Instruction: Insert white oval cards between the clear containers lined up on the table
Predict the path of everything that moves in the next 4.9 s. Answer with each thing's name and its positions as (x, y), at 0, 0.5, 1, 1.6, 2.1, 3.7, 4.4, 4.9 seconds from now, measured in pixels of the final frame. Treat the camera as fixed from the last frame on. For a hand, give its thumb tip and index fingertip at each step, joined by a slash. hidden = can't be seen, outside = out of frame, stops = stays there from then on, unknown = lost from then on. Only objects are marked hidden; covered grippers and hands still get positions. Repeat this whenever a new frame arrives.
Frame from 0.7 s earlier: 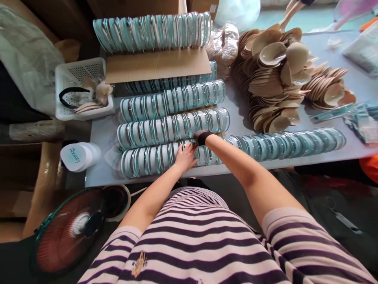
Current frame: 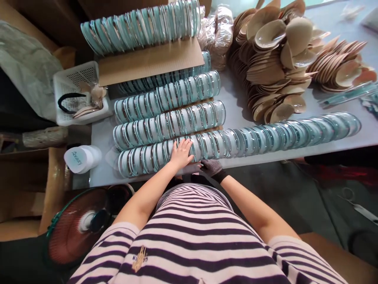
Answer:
left hand: (193, 155)/(192, 142) (205, 154)/(203, 139) (205, 154)/(204, 140) (217, 153)/(216, 138) (216, 153)/(215, 138) (229, 153)/(230, 138) unknown

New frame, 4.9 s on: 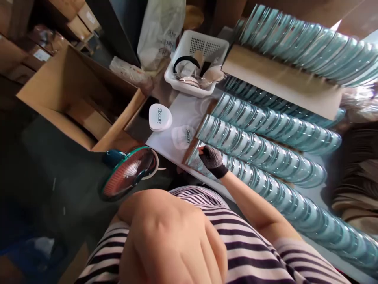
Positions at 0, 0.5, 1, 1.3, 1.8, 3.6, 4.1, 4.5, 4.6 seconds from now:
stack of white oval cards: (159, 116) (158, 114) (161, 115) (159, 115) (159, 115) (163, 143) (172, 132) (205, 157) (215, 169)
left hand: outside/(143, 272) (146, 107)/(149, 107) (156, 120)/(150, 114) (156, 121)/(150, 115) (157, 122)/(149, 116) (166, 147)/(166, 142) unknown
right hand: (199, 151)/(197, 150) (167, 114)/(172, 114) (164, 119)/(169, 115) (162, 120)/(168, 112) (162, 119)/(166, 114) (169, 150)/(167, 145) (176, 141)/(178, 141) (255, 162)/(256, 156) (320, 192)/(322, 186)

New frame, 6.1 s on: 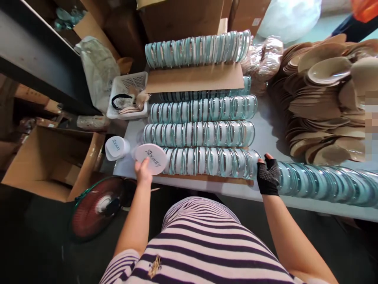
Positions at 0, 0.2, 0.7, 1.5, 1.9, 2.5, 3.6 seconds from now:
stack of white oval cards: (151, 159) (178, 160) (174, 172) (184, 171) (185, 172) (187, 172) (191, 170)
left hand: (149, 158)/(144, 155) (173, 157)/(174, 155) (176, 162)/(179, 165) (166, 177)/(182, 166) (171, 178)/(185, 167) (175, 176)/(186, 167) (181, 173)/(190, 164)
right hand: (257, 157)/(262, 153) (206, 157)/(209, 140) (175, 148)/(168, 148) (191, 169)/(189, 162) (192, 170)/(189, 164) (193, 170)/(192, 164) (197, 171)/(195, 165)

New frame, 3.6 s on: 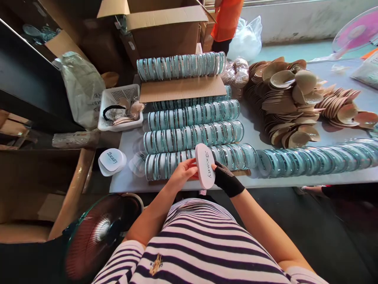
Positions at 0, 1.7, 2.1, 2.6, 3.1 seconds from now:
stack of white oval cards: (205, 166) (196, 166) (189, 163) (196, 162) (202, 176)
left hand: (200, 168)/(203, 160) (130, 165)/(128, 164) (180, 166)/(186, 165) (188, 166)/(190, 166) (195, 176)/(198, 176)
right hand: (210, 165)/(205, 162) (201, 166)/(199, 163) (198, 161)/(197, 159) (211, 163)/(205, 163) (214, 177)/(206, 176)

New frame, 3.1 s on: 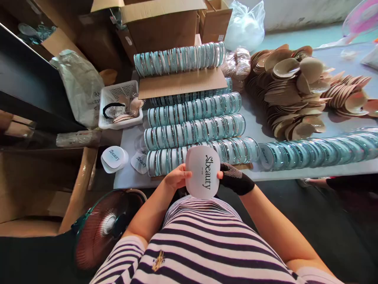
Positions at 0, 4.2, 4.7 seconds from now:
stack of white oval cards: (203, 171) (216, 163) (256, 135)
left hand: (195, 171)/(199, 171) (219, 168)/(214, 158) (254, 137)/(251, 130)
right hand: (214, 171)/(206, 171) (268, 180)/(268, 176) (277, 177)/(277, 173)

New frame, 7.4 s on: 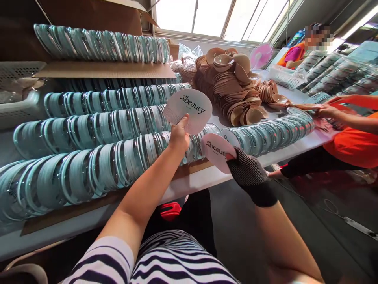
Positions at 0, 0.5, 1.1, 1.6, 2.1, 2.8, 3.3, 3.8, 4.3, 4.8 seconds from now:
stack of white oval cards: (188, 110) (188, 109) (190, 111) (196, 113) (172, 105) (167, 112) (168, 112) (169, 113) (162, 115) (150, 110)
white oval card: (219, 152) (207, 137) hidden hidden hidden hidden hidden hidden hidden hidden
white oval card: hidden hidden hidden hidden (240, 115) (193, 146) (191, 147) hidden hidden hidden
left hand: (186, 113)/(178, 106) (186, 114)/(180, 107) (188, 115)/(182, 108) (198, 121)/(194, 120) (175, 113)/(168, 105) (168, 115)/(162, 110) (169, 116)/(164, 111) (172, 116)/(167, 112) (168, 125)/(165, 121) (150, 115)/(146, 111)
right hand: (226, 150)/(225, 147) (209, 136)/(210, 134) (203, 151)/(196, 146) (221, 126)/(230, 111) (231, 135)/(229, 129) (193, 142)/(195, 142) (192, 147)/(193, 150) (189, 152)/(189, 158) (179, 127)/(184, 113) (201, 179)/(204, 167)

